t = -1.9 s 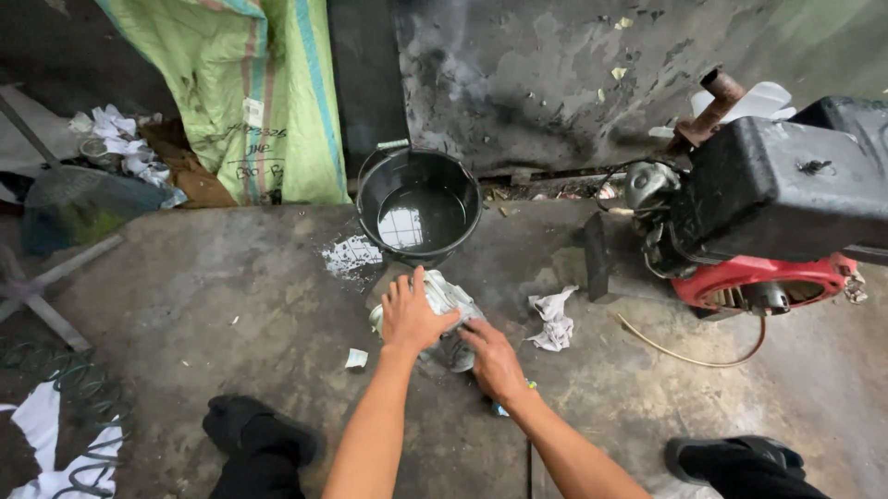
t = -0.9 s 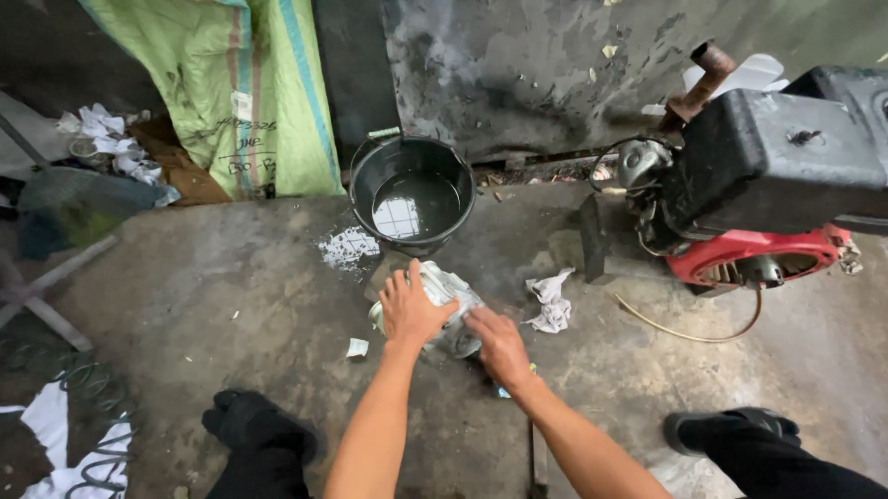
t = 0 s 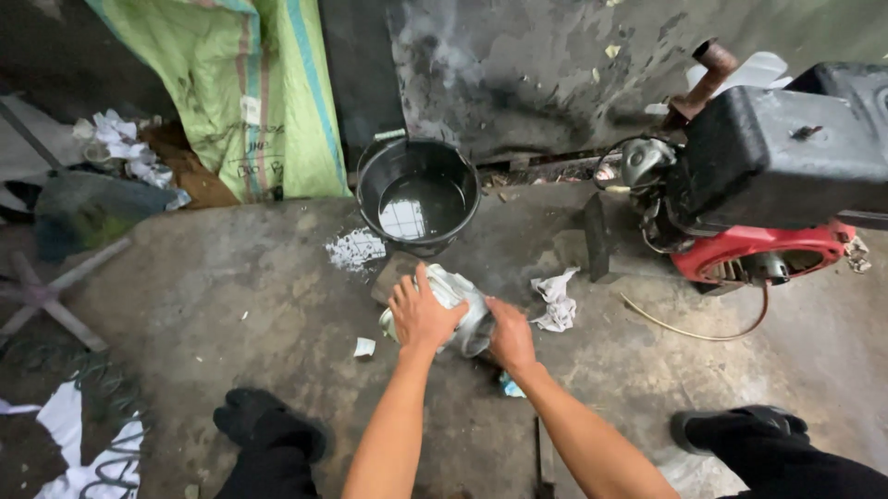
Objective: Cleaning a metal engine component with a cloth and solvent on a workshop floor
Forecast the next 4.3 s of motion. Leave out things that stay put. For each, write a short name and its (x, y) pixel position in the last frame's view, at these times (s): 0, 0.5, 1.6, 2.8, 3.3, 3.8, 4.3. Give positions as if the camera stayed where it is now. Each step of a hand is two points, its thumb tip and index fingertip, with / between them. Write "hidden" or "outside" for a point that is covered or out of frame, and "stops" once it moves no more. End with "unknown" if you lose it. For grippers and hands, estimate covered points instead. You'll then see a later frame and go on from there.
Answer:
right hand: (499, 319)/(483, 301) (484, 328)/(470, 312) (486, 324)/(467, 310) (476, 332)/(460, 324) (493, 321)/(474, 308) (493, 319)/(480, 313) (482, 319)/(469, 312)

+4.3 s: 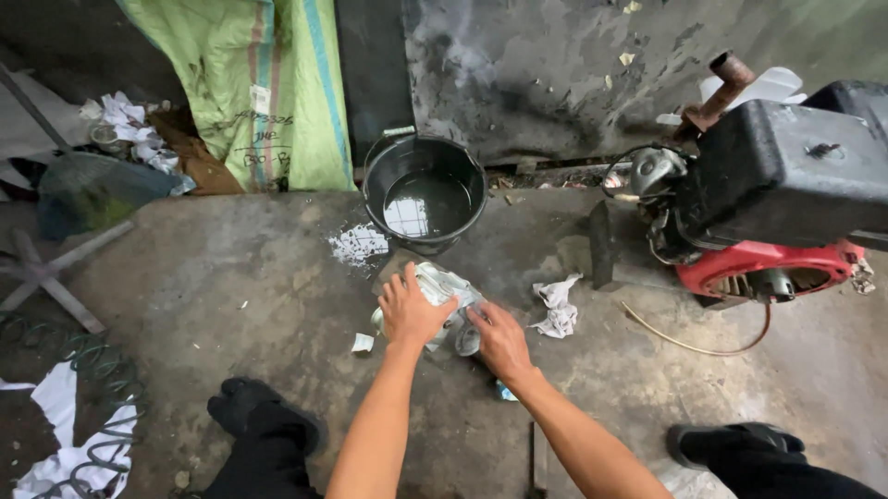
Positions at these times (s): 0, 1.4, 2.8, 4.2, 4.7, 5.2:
right hand: (483, 322)/(469, 314) (484, 331)/(468, 315) (481, 343)/(477, 309) (482, 337)/(470, 309) (481, 325)/(473, 296) (488, 327)/(478, 295)

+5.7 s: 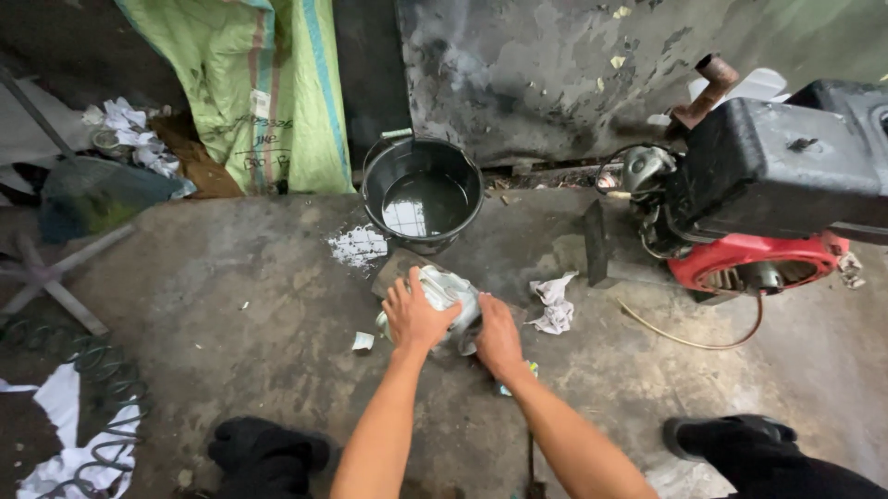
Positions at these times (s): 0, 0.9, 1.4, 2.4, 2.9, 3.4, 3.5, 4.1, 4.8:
right hand: (489, 322)/(480, 295) (488, 323)/(478, 304) (478, 332)/(464, 314) (483, 325)/(477, 308) (477, 325)/(475, 309) (486, 311)/(480, 297) (485, 311)/(480, 299) (473, 326)/(467, 312) (477, 320)/(474, 309)

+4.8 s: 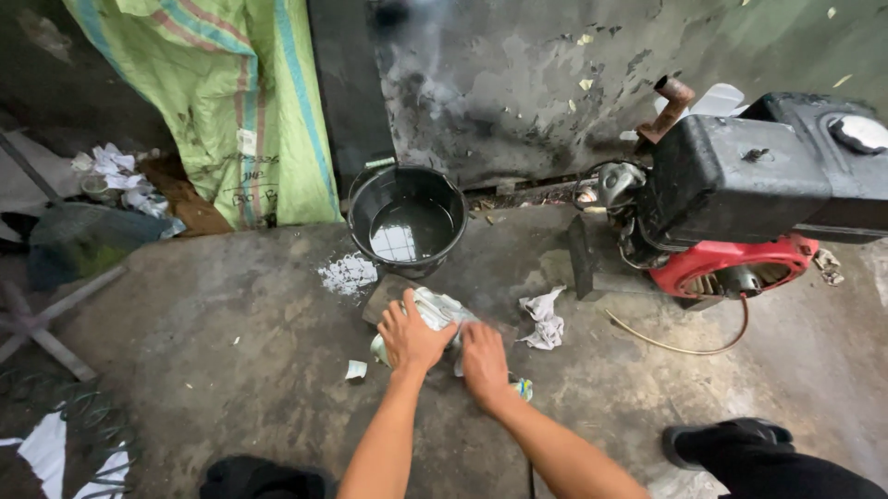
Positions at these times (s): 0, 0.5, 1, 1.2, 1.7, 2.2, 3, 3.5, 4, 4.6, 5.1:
right hand: (467, 341)/(464, 330) (465, 352)/(458, 335) (466, 337)/(457, 324) (476, 333)/(470, 321) (467, 353)/(458, 335) (466, 343)/(458, 326) (466, 350)/(457, 332) (467, 345)/(458, 328) (469, 339)/(459, 322) (477, 326)/(467, 312) (476, 336)/(465, 324)

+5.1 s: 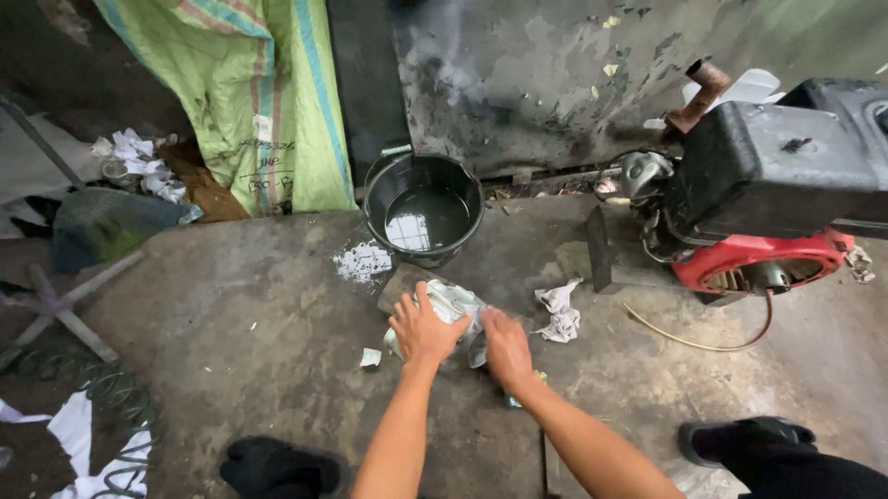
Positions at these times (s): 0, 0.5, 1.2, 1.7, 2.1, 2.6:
left hand: (468, 319)/(421, 286) (466, 325)/(418, 290) (471, 322)/(423, 286) (465, 324)/(419, 288) (464, 331)/(416, 291) (452, 329)/(408, 293)
right hand: (492, 328)/(481, 315) (485, 336)/(473, 322) (491, 321)/(483, 305) (494, 344)/(480, 311) (498, 341)/(490, 313) (494, 352)/(475, 326)

